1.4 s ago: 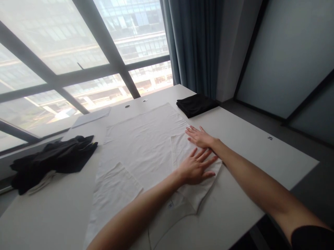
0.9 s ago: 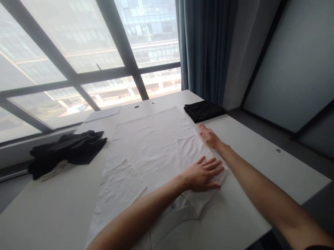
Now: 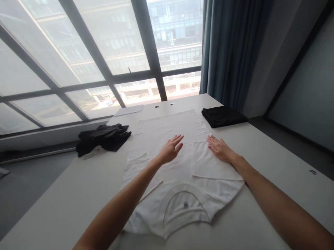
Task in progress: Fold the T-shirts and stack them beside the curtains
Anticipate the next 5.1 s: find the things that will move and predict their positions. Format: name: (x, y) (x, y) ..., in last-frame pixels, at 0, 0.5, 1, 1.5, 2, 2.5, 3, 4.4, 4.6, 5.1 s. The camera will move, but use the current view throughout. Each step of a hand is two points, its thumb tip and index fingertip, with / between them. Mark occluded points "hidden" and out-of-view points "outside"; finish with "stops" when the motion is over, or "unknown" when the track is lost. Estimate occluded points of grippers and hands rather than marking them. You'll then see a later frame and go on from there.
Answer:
left hand: (183, 145)/(184, 137) (150, 175)/(152, 164) (151, 181)/(154, 168) unknown
right hand: (210, 145)/(206, 139) (192, 160)/(190, 149) (193, 162)/(191, 153) (193, 162)/(191, 153) (192, 162)/(191, 153) (192, 162)/(191, 153) (192, 163)/(191, 153) (212, 208)/(204, 200) (215, 218)/(209, 208) (220, 204)/(217, 207)

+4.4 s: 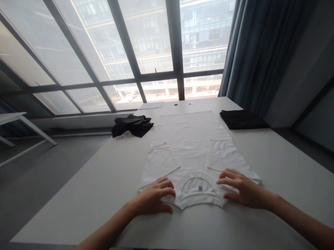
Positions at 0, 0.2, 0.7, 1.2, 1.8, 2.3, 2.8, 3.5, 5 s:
white T-shirt: (192, 151) (192, 152) (192, 152) (192, 153) (192, 143) (190, 142) (190, 142) (189, 142) (190, 137)
left hand: (173, 212)/(175, 199) (174, 201)/(175, 200) (171, 197)/(178, 196) (167, 200)/(170, 201) (170, 153)/(166, 157) (167, 144)/(167, 142) (151, 154)/(147, 157) (152, 155)/(150, 154) (158, 137)/(154, 137)
right hand: (224, 194)/(217, 186) (227, 202)/(222, 194) (232, 193)/(229, 195) (238, 196)/(232, 198) (219, 146)/(220, 149) (212, 141)/(211, 140) (228, 142)/(230, 144) (226, 142)/(234, 145) (223, 131)/(226, 131)

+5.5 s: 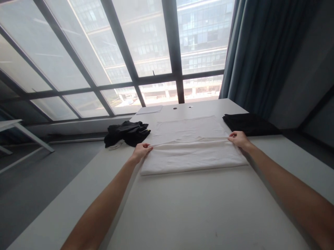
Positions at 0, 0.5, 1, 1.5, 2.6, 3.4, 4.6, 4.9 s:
white T-shirt: (191, 146) (191, 145) (192, 145) (192, 145) (192, 145) (190, 145) (190, 160) (193, 171)
left hand: (156, 147)/(151, 147) (155, 146)/(152, 144) (193, 152)/(191, 144) (183, 146)/(183, 140) (187, 151)/(187, 144) (166, 151)/(165, 146) (162, 171)/(161, 161) (173, 183)/(172, 170)
right hand: (227, 139)/(230, 137) (228, 138)/(230, 137) (194, 149)/(194, 142) (204, 141)/(203, 137) (195, 146)/(195, 140) (219, 144)/(220, 139) (223, 164)/(222, 154) (217, 178)/(214, 165)

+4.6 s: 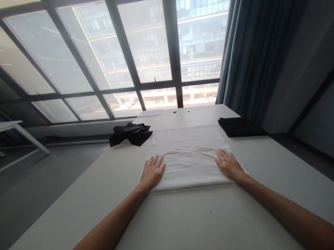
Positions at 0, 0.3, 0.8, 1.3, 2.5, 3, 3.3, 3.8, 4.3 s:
white T-shirt: (189, 157) (191, 165) (191, 165) (191, 165) (191, 165) (191, 166) (192, 166) (191, 168) (193, 160)
left hand: (163, 166)/(162, 158) (174, 175)/(173, 164) (197, 189)/(197, 172) (179, 173)/(177, 162) (139, 210)/(147, 197) (134, 207)/(144, 200) (134, 207)/(142, 203) (132, 197)/(137, 193) (130, 161)/(132, 156)
right hand: (217, 160)/(217, 152) (211, 170)/(209, 160) (199, 181)/(195, 169) (214, 164)/(214, 156) (247, 195)/(237, 181) (252, 194)/(246, 193) unknown

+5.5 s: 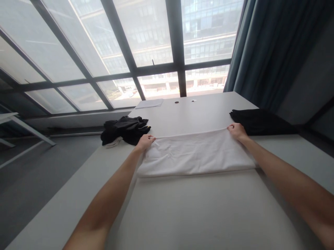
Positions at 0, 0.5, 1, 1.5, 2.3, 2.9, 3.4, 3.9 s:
left hand: (156, 138)/(155, 139) (181, 141)/(180, 135) (172, 148)/(169, 141) (158, 142)/(156, 138) (190, 151)/(188, 142) (191, 151)/(188, 143) (196, 139)/(193, 133) (197, 140)/(194, 133)
right hand: (228, 127)/(228, 128) (206, 136)/(206, 131) (197, 146)/(197, 139) (197, 146)/(197, 139) (214, 136)/(217, 130) (224, 132)/(227, 127) (199, 142)/(200, 136) (198, 142)/(200, 135)

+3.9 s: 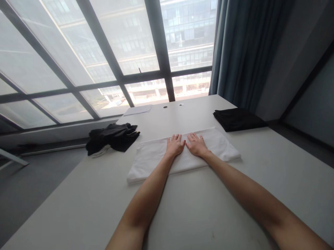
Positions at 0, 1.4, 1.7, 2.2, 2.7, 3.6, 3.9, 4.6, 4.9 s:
left hand: (185, 140)/(181, 135) (192, 145)/(190, 137) (196, 147)/(194, 139) (201, 150)/(195, 140) (201, 150)/(195, 141) (216, 163)/(216, 151) (218, 168)/(220, 155) (216, 164)/(220, 156) (187, 141)/(184, 135)
right hand: (186, 143)/(187, 136) (194, 138)/(194, 132) (195, 138)/(195, 132) (198, 130)/(196, 128) (224, 119)/(216, 117) (222, 122)/(215, 122) (212, 123)/(208, 122) (202, 135)/(203, 130) (203, 135)/(203, 131)

